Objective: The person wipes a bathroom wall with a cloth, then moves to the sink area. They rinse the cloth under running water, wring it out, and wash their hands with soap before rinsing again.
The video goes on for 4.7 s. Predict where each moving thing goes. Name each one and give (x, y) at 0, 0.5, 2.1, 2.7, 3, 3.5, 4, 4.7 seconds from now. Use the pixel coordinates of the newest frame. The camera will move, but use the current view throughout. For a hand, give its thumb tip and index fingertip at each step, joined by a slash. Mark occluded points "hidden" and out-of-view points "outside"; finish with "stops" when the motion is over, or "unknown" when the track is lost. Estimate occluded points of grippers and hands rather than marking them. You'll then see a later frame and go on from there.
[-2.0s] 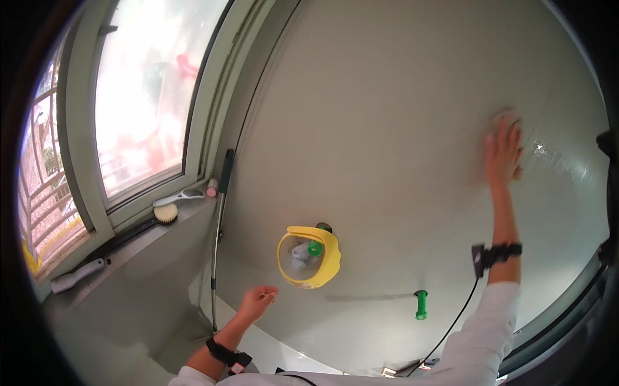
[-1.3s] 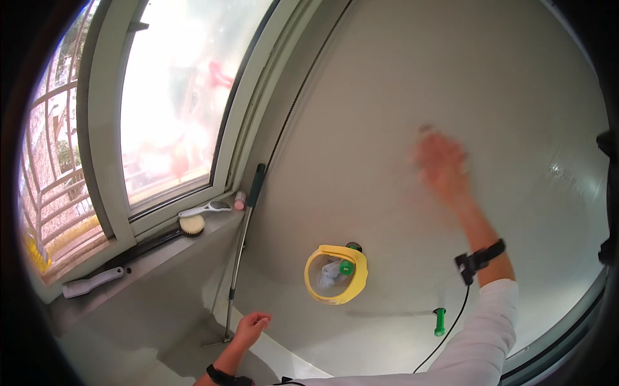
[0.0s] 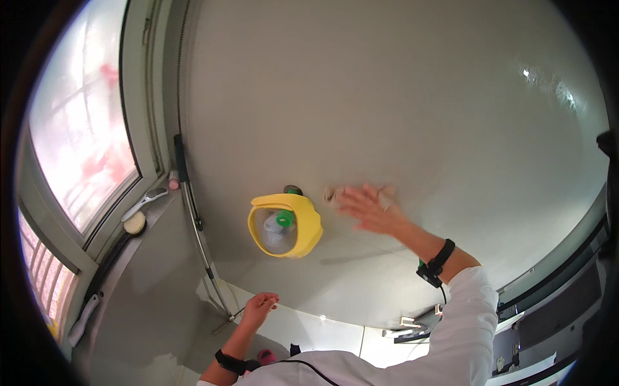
beige cleaning cloth: (356, 198) (434, 153) (487, 190) (515, 222) (480, 224) (415, 256) (431, 296) (435, 290)
left hand: (272, 299)/(275, 298) (311, 296)/(312, 293) (400, 173)/(435, 136) (403, 185)/(434, 156) (392, 188)/(417, 159) (392, 188)/(416, 160) (397, 187)/(416, 161) (398, 190)/(419, 166)
right hand: (355, 224)/(336, 202) (424, 183)/(424, 159) (477, 204)/(491, 183) (497, 220)/(512, 213) (462, 240)/(477, 226) (404, 265)/(414, 255) (442, 293)/(440, 298) (441, 290)/(442, 291)

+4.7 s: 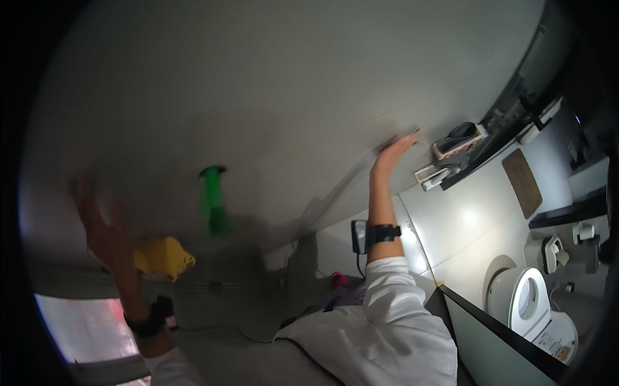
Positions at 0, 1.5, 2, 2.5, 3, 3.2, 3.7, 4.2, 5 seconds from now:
beige cleaning cloth: (399, 141) (235, 219) (117, 191) (78, 155) (146, 26) hidden (523, 34) (467, 109) (401, 154)
left hand: (111, 198)/(82, 179) (115, 287)/(123, 294) (150, 299)/(156, 305) (154, 291)/(158, 297) (168, 252)/(174, 259) (184, 248)/(189, 253) (149, 288)/(169, 308) (242, 223)/(263, 245) (332, 189)/(339, 205)
right hand: (405, 138)/(415, 133) (240, 229)/(224, 226) (142, 204)/(123, 197) (106, 175)/(80, 159) (112, 101)/(103, 38) unknown

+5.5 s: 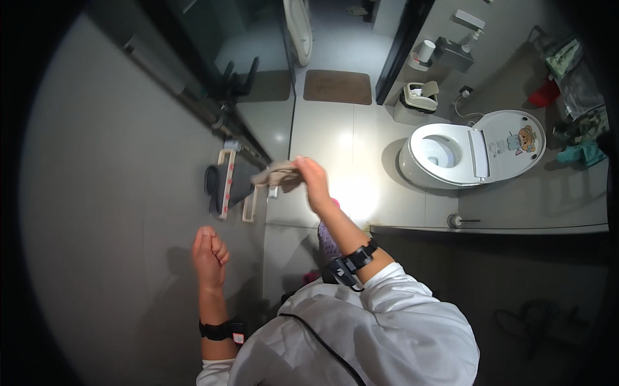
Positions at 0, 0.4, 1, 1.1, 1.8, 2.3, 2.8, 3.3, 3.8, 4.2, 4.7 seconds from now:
beige cleaning cloth: (279, 176) (404, 99) (477, 112) (483, 105) (424, 21) outside outside outside outside outside outside
left hand: (203, 229)/(212, 237) (290, 89)/(296, 98) (408, 2)/(408, 8) outside outside outside outside outside outside outside outside
right hand: (300, 158)/(291, 167) (420, 98)/(408, 100) (489, 134)/(479, 128) (487, 124)/(485, 127) (490, 97)/(482, 90) (398, 6)/(390, 6) outside outside (432, 2)/outside (441, 2)/(439, 1) (450, 9)/(447, 7)

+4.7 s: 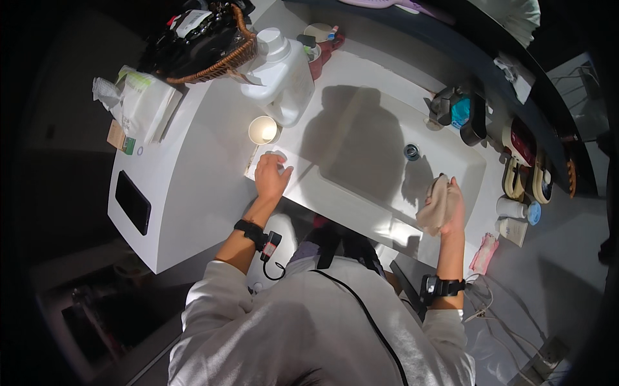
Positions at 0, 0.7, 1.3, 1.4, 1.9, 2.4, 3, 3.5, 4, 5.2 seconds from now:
beige cleaning cloth: (438, 205) (453, 136) (442, 154) (428, 153) (421, 164) stops
left hand: (289, 170)/(283, 160) (278, 186)/(287, 161) (280, 165)/(284, 168) (283, 166)/(287, 168) (297, 159)/(305, 161) (300, 157)/(307, 159) (259, 205)/(264, 203) (284, 188)/(286, 185) (284, 188)/(286, 183) (293, 177)/(298, 170)
right hand: (451, 179)/(438, 178) (447, 117)/(452, 102) (445, 137)/(448, 126) (436, 148)/(436, 139) (382, 158)/(376, 158) (331, 174)/(319, 172) (337, 139)/(329, 135) (343, 171)/(335, 159) (338, 175)/(324, 167) (427, 174)/(421, 167)

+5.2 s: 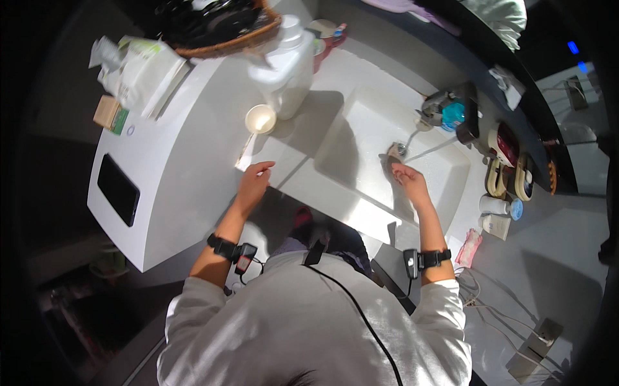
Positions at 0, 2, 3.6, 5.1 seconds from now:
beige cleaning cloth: (395, 160) (400, 151) (402, 151) (424, 150)
left hand: (268, 173)/(273, 166) (403, 144)/(405, 150) (385, 144)/(397, 153) (411, 144)/(409, 142)
right hand: (399, 173)/(393, 167) (388, 153)/(387, 153) (394, 153)/(387, 150) (423, 149)/(427, 150)

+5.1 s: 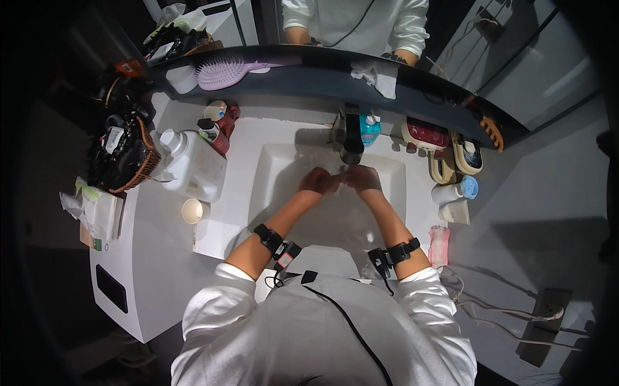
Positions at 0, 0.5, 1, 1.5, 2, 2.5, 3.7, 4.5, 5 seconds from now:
beige cleaning cloth: (339, 180) (337, 184) (347, 183) (334, 180) (351, 184) (356, 193) (327, 197) (323, 193) (330, 187)
left hand: (328, 178)/(327, 177) (328, 174)/(328, 174) (346, 179)/(340, 178) (325, 169)/(325, 169) (353, 174)/(344, 170) (347, 198)/(338, 196) (348, 185)/(345, 183) (311, 206)/(302, 205) (296, 177)/(299, 176)
right hand: (341, 178)/(347, 176) (357, 169)/(352, 167) (365, 174)/(358, 165) (328, 175)/(331, 174) (354, 173)/(353, 168) (377, 176)/(374, 175) (341, 186)/(344, 171) (342, 169)/(343, 172) (371, 178)/(371, 174)

